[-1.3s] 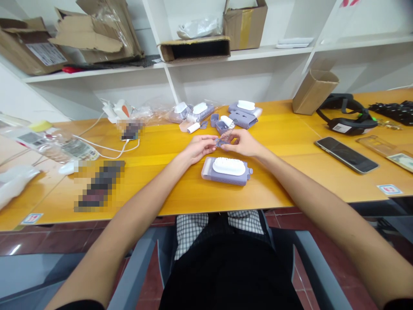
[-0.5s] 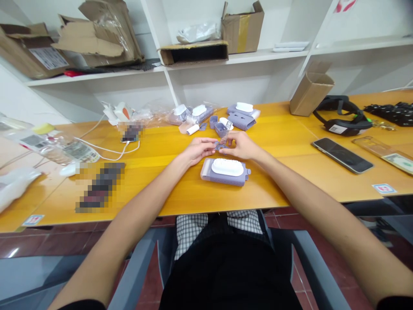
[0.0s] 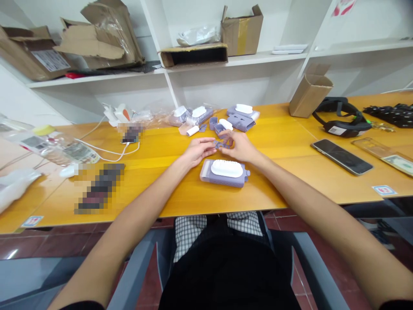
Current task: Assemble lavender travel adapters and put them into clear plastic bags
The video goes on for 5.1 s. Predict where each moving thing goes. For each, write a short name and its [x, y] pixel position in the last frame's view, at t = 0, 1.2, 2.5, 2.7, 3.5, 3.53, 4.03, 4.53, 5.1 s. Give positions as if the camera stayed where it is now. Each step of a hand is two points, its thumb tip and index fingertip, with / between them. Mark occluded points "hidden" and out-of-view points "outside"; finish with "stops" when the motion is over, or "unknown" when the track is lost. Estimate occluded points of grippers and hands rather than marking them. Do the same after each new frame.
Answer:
small lavender plate with spring: [219, 145] [223, 151] [223, 151] [223, 151] [216, 148] [216, 148] [217, 151] [215, 150] [209, 141]
lavender end cap: [219, 129] [219, 129] [219, 129] [219, 129] [238, 125] [238, 125] [238, 124] [235, 127] [236, 128]
left hand: [216, 146]/[215, 141] [209, 148]/[211, 141] [215, 149]/[216, 137] [222, 154]/[222, 143] [212, 143]/[215, 145] [212, 143]/[215, 145] [214, 146]/[217, 149] [213, 143]/[215, 147] [208, 134]/[209, 137]
right hand: [220, 149]/[218, 139] [232, 147]/[230, 138] [231, 144]/[227, 129] [229, 144]/[224, 132] [242, 135]/[240, 124] [243, 134]/[241, 123] [244, 132]/[240, 121] [243, 135]/[235, 125] [238, 138]/[234, 128]

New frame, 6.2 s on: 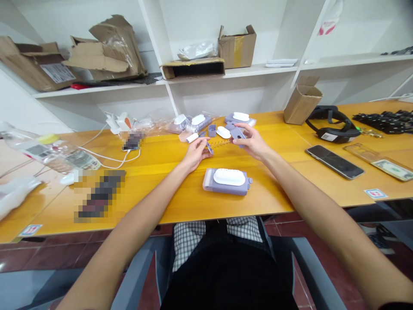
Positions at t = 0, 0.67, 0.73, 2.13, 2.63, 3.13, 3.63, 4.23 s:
lavender adapter body with white oval top: [226, 181] [226, 181] [226, 181] [226, 181] [226, 181] [206, 152] [201, 149] [200, 146]
small lavender plate with spring: [209, 149] [206, 148] [206, 149] [206, 150] [221, 128] [221, 131] [221, 143] [216, 142]
lavender end cap: [237, 133] [231, 150] [231, 149] [237, 143] [255, 131] [255, 132] [252, 137] [249, 138]
left hand: [208, 138]/[209, 140] [202, 134]/[212, 132] [202, 133]/[212, 130] [202, 133]/[208, 137] [228, 171]/[234, 162] [208, 164]/[208, 143] [194, 162]/[193, 140] [195, 159]/[193, 141]
right hand: [233, 141]/[235, 127] [224, 135]/[227, 139] [224, 134]/[227, 139] [234, 128]/[233, 132] [258, 116]/[252, 121] [255, 118]/[250, 125] [251, 124]/[246, 130] [248, 126]/[243, 131]

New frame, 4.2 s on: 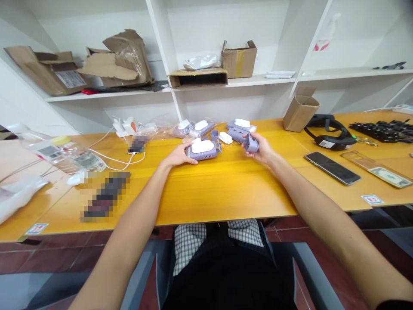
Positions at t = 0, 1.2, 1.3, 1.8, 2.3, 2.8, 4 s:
lavender adapter body with white oval top: [203, 150] [209, 153] [211, 152] [215, 151] [219, 152] stops
small lavender plate with spring: [219, 146] [226, 155] [227, 156] hidden hidden hidden hidden
lavender end cap: [251, 144] [252, 144] [252, 144] [253, 141] [243, 150] [243, 153] [243, 154]
left hand: [198, 163]/[196, 146] [203, 165]/[202, 147] [205, 165]/[203, 146] [210, 164]/[207, 146] [213, 164]/[210, 146] [215, 167]/[212, 147] [213, 168]/[213, 147]
right hand: [250, 133]/[245, 137] [251, 131]/[246, 136] [251, 131]/[247, 136] [254, 128]/[249, 134] [239, 138]/[237, 142] [238, 142]/[234, 145] [235, 151]/[235, 147]

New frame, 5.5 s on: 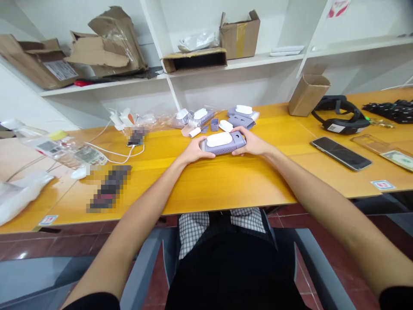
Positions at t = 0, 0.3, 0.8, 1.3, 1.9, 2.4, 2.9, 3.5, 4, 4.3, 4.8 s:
lavender adapter body with white oval top: [218, 144] [219, 143] [219, 143] [218, 143] [220, 145] [221, 145] [223, 151] stops
lavender end cap: [238, 139] [239, 140] [239, 139] [238, 139] [239, 142] [238, 143] [242, 151] stops
left hand: [217, 157]/[213, 140] [216, 157]/[213, 140] [216, 157]/[213, 139] [217, 156]/[212, 140] [217, 159]/[213, 142] [218, 157]/[215, 136] [202, 146]/[202, 138] [202, 155]/[200, 146] [202, 153]/[201, 144] [202, 152]/[201, 144] [192, 142]/[197, 142]
right hand: [233, 155]/[232, 134] [232, 156]/[233, 135] [230, 153]/[232, 134] [226, 152]/[232, 134] [227, 156]/[229, 136] [230, 144]/[228, 138] [242, 141]/[236, 139] [246, 153]/[245, 143] [246, 150]/[243, 141] [245, 147]/[243, 139] [255, 137]/[250, 135]

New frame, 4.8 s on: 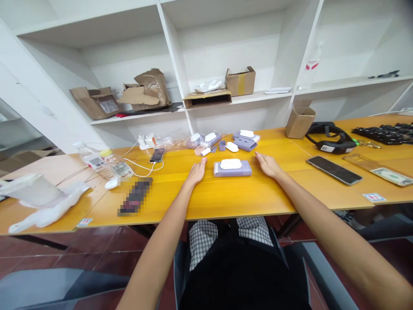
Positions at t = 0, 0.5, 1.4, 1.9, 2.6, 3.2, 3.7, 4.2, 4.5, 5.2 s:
lavender end cap: [247, 168] [248, 167] [248, 166] [249, 169] [248, 169] [248, 168] [251, 165] [248, 163] [242, 164] [239, 159]
left hand: [205, 159]/[208, 160] [225, 180]/[222, 166] [224, 178]/[222, 166] [222, 178]/[221, 166] [222, 177]/[221, 165] [222, 178]/[221, 165] [225, 178]/[224, 164] [224, 177]/[222, 163] [219, 174]/[216, 162] [219, 172]/[214, 162]
right hand: [257, 155]/[253, 153] [245, 176]/[242, 159] [248, 174]/[248, 164] [251, 178]/[246, 163] [250, 179]/[248, 164] [251, 167]/[257, 171] [250, 164]/[259, 167] [253, 160]/[253, 157] [254, 164]/[258, 169] [246, 172]/[247, 172]

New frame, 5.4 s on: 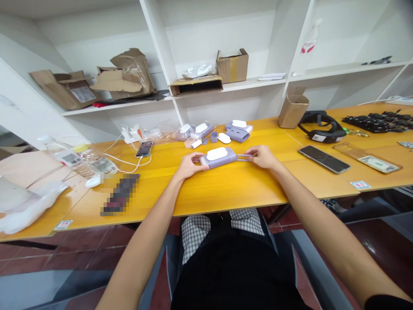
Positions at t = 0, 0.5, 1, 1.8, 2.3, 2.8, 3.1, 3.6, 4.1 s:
lavender adapter body with white oval top: [217, 158] [226, 163] [221, 159] stops
lavender end cap: [232, 155] [242, 162] [236, 157] stops
left hand: [209, 168]/[205, 157] [213, 175]/[212, 161] [210, 170]/[207, 157] [202, 160]/[200, 154] [202, 158]/[201, 152] [177, 146]/[176, 144] [175, 143]/[172, 143] [161, 138]/[163, 136] [162, 144]/[163, 134]
right hand: [244, 159]/[243, 157] [242, 158]/[249, 154] [242, 159]/[236, 154] [243, 156]/[245, 148] [242, 156]/[243, 149] [243, 150]/[242, 150] stops

